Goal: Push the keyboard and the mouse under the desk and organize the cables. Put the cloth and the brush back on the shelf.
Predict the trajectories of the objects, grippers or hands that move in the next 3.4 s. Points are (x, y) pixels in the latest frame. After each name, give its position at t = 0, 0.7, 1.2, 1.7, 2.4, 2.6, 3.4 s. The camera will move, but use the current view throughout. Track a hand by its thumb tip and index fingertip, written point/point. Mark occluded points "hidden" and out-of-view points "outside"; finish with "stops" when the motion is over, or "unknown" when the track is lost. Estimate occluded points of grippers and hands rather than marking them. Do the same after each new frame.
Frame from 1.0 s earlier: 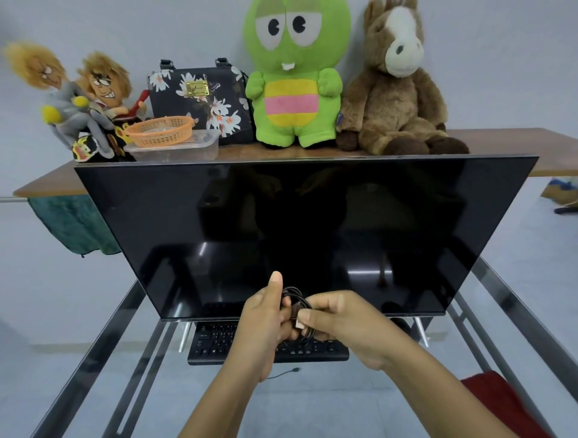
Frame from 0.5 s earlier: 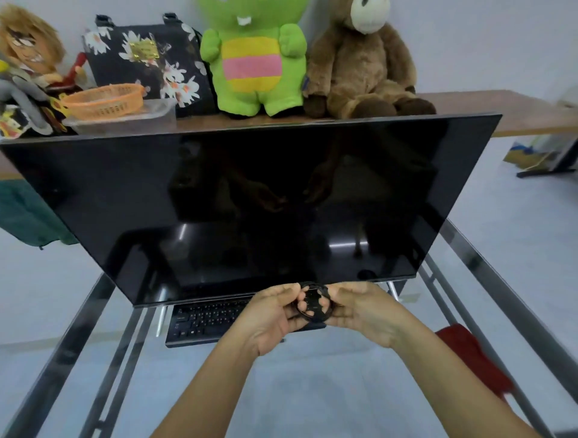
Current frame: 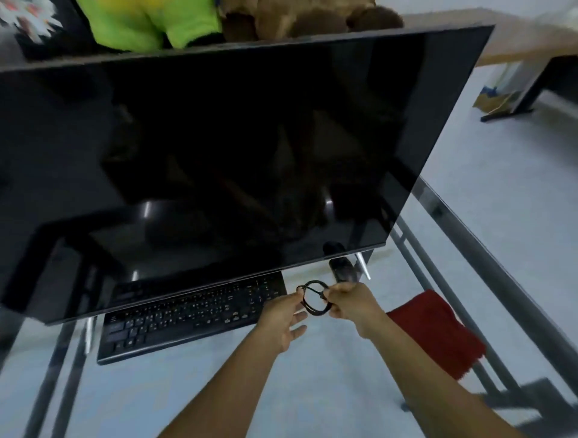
coiled black cable: (316, 298) (305, 278) (307, 279) (307, 279) (307, 279) hidden hidden
red cloth: (438, 332) (438, 332) (438, 332) (430, 337) (575, 196) outside (496, 30)
small yellow brush: hidden hidden (388, 344) (402, 353) (521, 229) outside (434, 39)
left hand: (305, 291)/(307, 297) (306, 289)/(311, 290) (313, 305)/(317, 309) (383, 323)/(376, 339) (507, 197)/(504, 212) outside (428, 24)/(417, 33)
right hand: (325, 292)/(324, 296) (315, 276)/(319, 275) (367, 282)/(364, 274) (427, 314)/(446, 299) (562, 188)/(565, 190) outside (489, 12)/(492, 1)

